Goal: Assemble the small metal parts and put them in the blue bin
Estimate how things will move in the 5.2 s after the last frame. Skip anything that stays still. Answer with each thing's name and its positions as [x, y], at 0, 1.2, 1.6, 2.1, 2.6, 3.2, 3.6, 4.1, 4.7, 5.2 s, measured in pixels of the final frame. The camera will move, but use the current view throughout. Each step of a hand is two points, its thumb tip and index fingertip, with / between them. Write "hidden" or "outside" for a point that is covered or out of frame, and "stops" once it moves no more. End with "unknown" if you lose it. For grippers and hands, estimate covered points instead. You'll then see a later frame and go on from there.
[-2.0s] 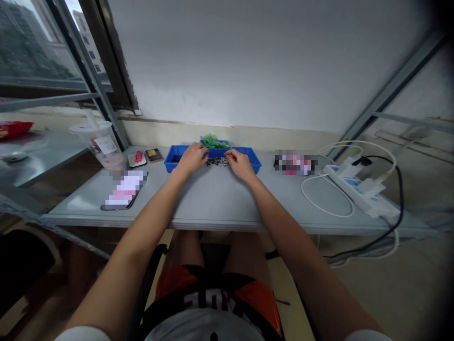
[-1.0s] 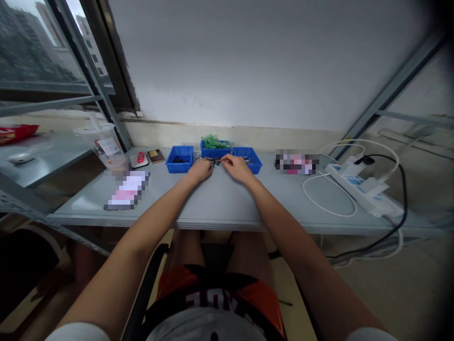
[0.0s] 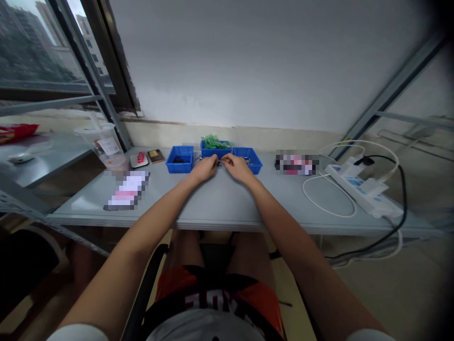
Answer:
small silver screw: [217, 161] [221, 159] [223, 160] [224, 159] [223, 159] [223, 160] [224, 159] [223, 158] [242, 145] hidden
left hand: [215, 166]/[218, 165] [220, 160]/[221, 159] [223, 159]/[223, 160] [222, 162]/[223, 160] [222, 161]/[223, 161] [221, 165]/[222, 165] [221, 174]/[222, 175] [232, 177]/[227, 171] [232, 180]/[234, 178] [235, 176]/[234, 175]
right hand: [223, 162]/[220, 161] [225, 161]/[222, 160] [223, 162]/[220, 163] [224, 157]/[223, 159] [223, 157]/[223, 157] [224, 157]/[224, 158] [223, 160]/[222, 160] [224, 159]/[222, 159] [243, 142]/[241, 144] [240, 144]/[238, 142]

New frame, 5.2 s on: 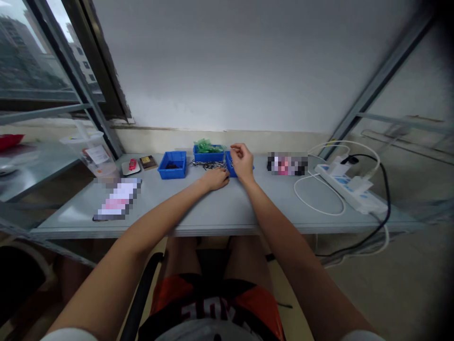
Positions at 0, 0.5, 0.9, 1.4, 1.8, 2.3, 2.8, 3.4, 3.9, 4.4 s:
left hand: [228, 180]/[227, 179] [207, 178]/[211, 177] [207, 172]/[209, 170] [208, 169]/[210, 167] [209, 168]/[210, 167] [214, 165]/[214, 165] [212, 170]/[213, 169] [211, 170]/[213, 168] [210, 165]/[211, 164] [211, 164]/[212, 164]
right hand: [230, 149]/[229, 147] [214, 161]/[214, 160] [214, 166]/[211, 165] [213, 167]/[211, 168] [213, 165]/[210, 166] [215, 168]/[213, 173] [213, 167]/[211, 170] stops

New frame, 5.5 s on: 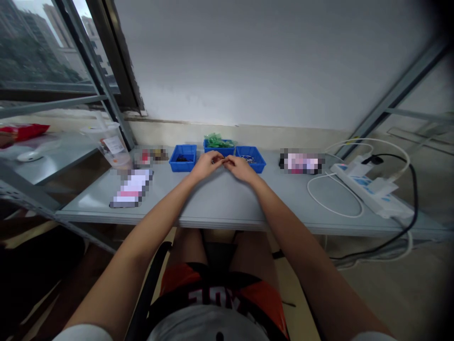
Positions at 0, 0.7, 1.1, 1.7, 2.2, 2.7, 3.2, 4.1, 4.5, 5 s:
small black screw: [223, 160] [209, 153] hidden hidden hidden hidden hidden hidden hidden hidden
left hand: [223, 161]/[223, 161] [209, 154]/[209, 154] [194, 151]/[194, 149] [220, 172]/[220, 165] [221, 171]/[218, 168] [212, 171]/[214, 172] [216, 160]/[219, 162] [223, 158]/[223, 164] [222, 161]/[222, 164] [220, 162]/[220, 163]
right hand: [224, 163]/[222, 165] [228, 156]/[226, 153] [225, 162]/[222, 157] [225, 161]/[221, 160] [227, 158]/[223, 155] [225, 163]/[221, 162] stops

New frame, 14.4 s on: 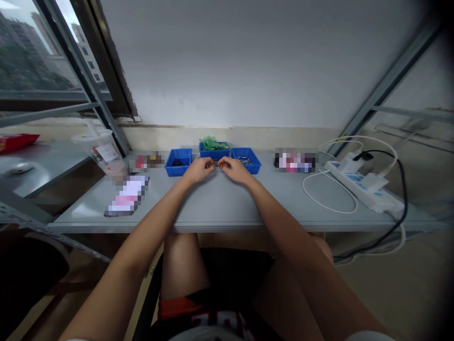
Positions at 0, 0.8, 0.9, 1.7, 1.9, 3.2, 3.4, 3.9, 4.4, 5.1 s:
left hand: [214, 167]/[214, 169] [199, 156]/[199, 156] [211, 164]/[211, 164] [212, 172]/[211, 170] [212, 172]/[212, 168] [212, 171]/[208, 168] stops
right hand: [223, 168]/[218, 167] [221, 174]/[216, 168] [220, 176]/[216, 169] stops

